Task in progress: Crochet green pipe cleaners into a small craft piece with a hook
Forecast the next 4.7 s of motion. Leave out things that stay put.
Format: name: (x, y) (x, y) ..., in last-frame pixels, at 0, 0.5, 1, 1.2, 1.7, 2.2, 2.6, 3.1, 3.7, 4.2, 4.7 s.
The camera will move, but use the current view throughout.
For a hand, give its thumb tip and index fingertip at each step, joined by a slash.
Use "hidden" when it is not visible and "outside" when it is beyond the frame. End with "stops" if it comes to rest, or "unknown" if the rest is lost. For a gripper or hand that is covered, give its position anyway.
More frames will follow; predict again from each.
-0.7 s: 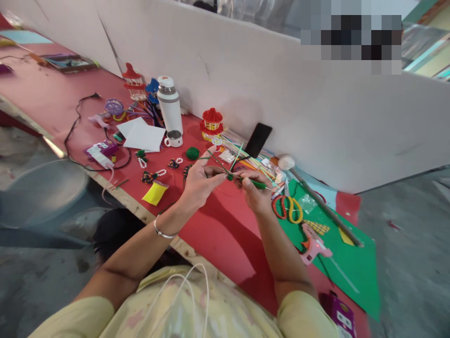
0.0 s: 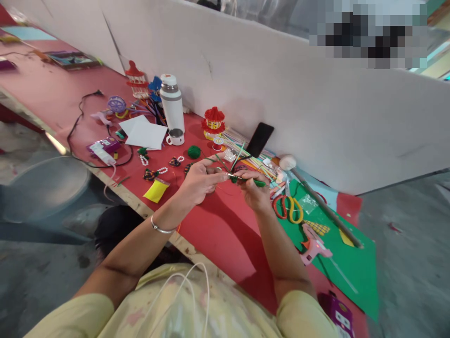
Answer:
green-handled crochet hook: (254, 182) (262, 185) (263, 186) (263, 186) (241, 191) (235, 195) (250, 191) (257, 196) (263, 189) (255, 186) (254, 186)
small green crochet piece: (233, 178) (233, 183) (232, 181) (231, 180) (225, 172) (226, 171) (229, 177) (227, 181) (229, 183) (229, 178) (231, 178)
left hand: (232, 176)/(226, 154) (232, 178)/(226, 155) (229, 177)/(224, 158) (228, 176)/(227, 168) (227, 168)/(213, 145) (227, 167)/(212, 144) (228, 176)/(225, 158) (225, 179)/(220, 158) (228, 182)/(225, 175) (232, 177)/(229, 157) (235, 179)/(225, 149)
right hand: (247, 181)/(241, 178) (250, 183)/(244, 183) (247, 183)/(244, 184) (246, 183)/(243, 185) (230, 187)/(225, 183) (228, 189)/(222, 183) (237, 190)/(233, 185) (235, 192)/(230, 189) (246, 186)/(242, 187) (242, 185)/(234, 181) (241, 184)/(236, 179)

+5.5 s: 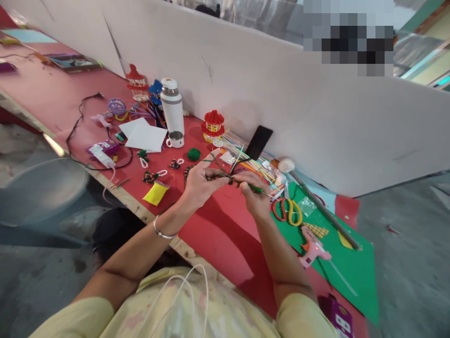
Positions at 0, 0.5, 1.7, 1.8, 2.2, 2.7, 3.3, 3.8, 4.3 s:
green-handled crochet hook: (252, 187) (251, 196) (261, 196) (261, 196) (263, 197) (264, 198) (265, 197) (259, 190) (220, 201)
small green crochet piece: (231, 179) (236, 177) (234, 181) (234, 181) (233, 179) (230, 180) (231, 181) (232, 175) (203, 176)
left hand: (233, 178)/(222, 152) (241, 177)/(230, 154) (237, 179)/(223, 150) (237, 178)/(222, 150) (236, 177)/(223, 151) (234, 178)/(226, 152) (235, 179)/(227, 152) (234, 174)/(224, 147) (198, 172)/(187, 140)
right hand: (240, 183)/(234, 179) (237, 189)/(239, 182) (243, 194)/(242, 185) (242, 194)/(241, 185) (242, 192)/(241, 186) (243, 195)/(242, 188) (246, 195)/(244, 188) (244, 188)/(240, 181) (207, 189)/(204, 182)

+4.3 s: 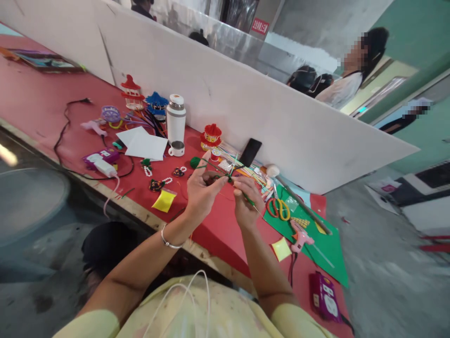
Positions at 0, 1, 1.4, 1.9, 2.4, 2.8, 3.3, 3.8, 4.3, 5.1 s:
green-handled crochet hook: (247, 198) (237, 208) (242, 209) (248, 213) (252, 206) (250, 220) (251, 209) (249, 215) (246, 204) (248, 213)
small green crochet piece: (231, 179) (213, 188) (215, 189) (212, 195) (212, 203) (210, 203) (214, 206) (212, 204) stops
left hand: (230, 177)/(211, 151) (214, 189)/(211, 163) (217, 189)/(212, 164) (214, 195)/(216, 173) (215, 205)/(225, 184) (211, 205)/(223, 187) (215, 203)/(227, 188) (213, 207)/(226, 192) (210, 207)/(226, 193) (211, 204)/(225, 190)
right hand: (234, 190)/(234, 185) (223, 206)/(223, 196) (226, 207)/(224, 198) (229, 212)/(226, 203) (237, 206)/(230, 204) (229, 221)/(222, 215) (231, 210)/(228, 207) (229, 216)/(224, 213) (231, 202)/(227, 203) (232, 208)/(227, 207)

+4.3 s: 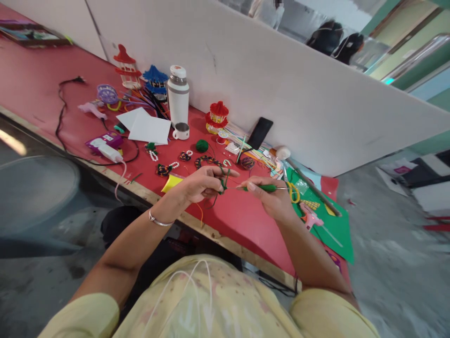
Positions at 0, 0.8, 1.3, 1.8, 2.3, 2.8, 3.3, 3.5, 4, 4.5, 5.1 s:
green-handled crochet hook: (263, 188) (265, 197) (262, 191) (260, 189) (261, 191) (266, 193) (263, 194) (254, 199) (243, 198) (239, 200) (241, 204)
small green crochet piece: (222, 188) (223, 186) (233, 186) (235, 181) (236, 183) (236, 181) (235, 178) (233, 177) (230, 177) (227, 176) (228, 180)
left hand: (223, 191)/(239, 177) (224, 188)/(237, 173) (237, 187)/(240, 171) (239, 188)/(236, 169) (238, 184)/(234, 169) (236, 180)/(232, 169) (236, 179)/(232, 167) (233, 175)/(229, 164) (231, 176)/(228, 166) (230, 171)/(228, 167) (236, 173)/(228, 165)
right hand: (246, 185)/(241, 187) (247, 192)/(241, 191) (252, 186)/(246, 184) (249, 184)/(243, 180) (249, 186)/(244, 181) (253, 187)/(248, 186) (250, 188)/(245, 185) (241, 191)/(237, 186) (231, 190)/(229, 185) stops

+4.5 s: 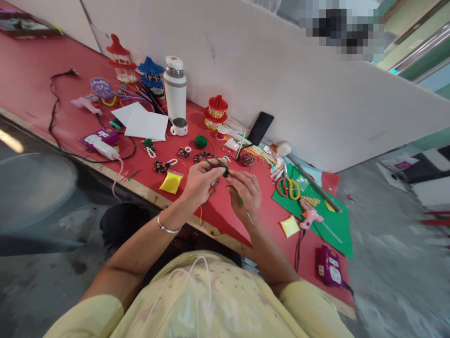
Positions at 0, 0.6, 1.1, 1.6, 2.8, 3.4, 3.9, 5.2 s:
green-handled crochet hook: (238, 197) (240, 202) (246, 197) (255, 198) (247, 197) (251, 194) (246, 201) (253, 194)
small green crochet piece: (226, 173) (227, 177) (230, 175) (229, 178) (233, 176) (234, 175) (225, 180) (224, 179)
left hand: (229, 168)/(226, 163) (235, 170)/(227, 162) (232, 173)/(227, 158) (231, 176)/(226, 161) (233, 173)/(229, 159) (232, 176)/(232, 165) (235, 170)/(228, 169) (226, 177)/(226, 163)
right hand: (228, 186)/(225, 180) (229, 188)/(225, 183) (233, 187)/(230, 181) (235, 191)/(233, 184) (236, 186)/(234, 180) (241, 191)/(238, 184) (228, 196)/(227, 188) (237, 195)/(235, 185)

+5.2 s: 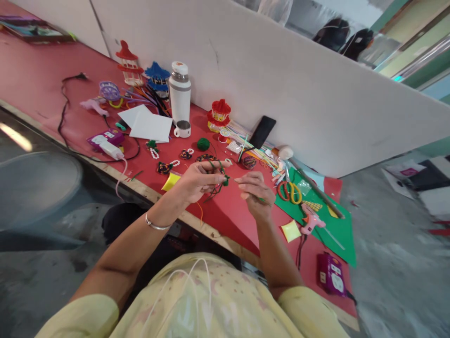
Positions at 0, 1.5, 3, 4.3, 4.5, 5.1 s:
green-handled crochet hook: (254, 196) (253, 196) (259, 201) (268, 198) (267, 192) (273, 197)
small green crochet piece: (226, 181) (232, 179) (228, 181) (225, 189) (223, 190) (224, 186)
left hand: (227, 179)/(228, 166) (236, 178)/(233, 160) (229, 180)/(231, 168) (229, 190)/(235, 180) (227, 191)/(235, 181) (228, 186)/(233, 177)
right hand: (238, 197)/(236, 188) (242, 193)/(241, 184) (238, 196)/(239, 189) (250, 192)/(245, 191) (254, 188)/(248, 188) (259, 190)/(253, 189)

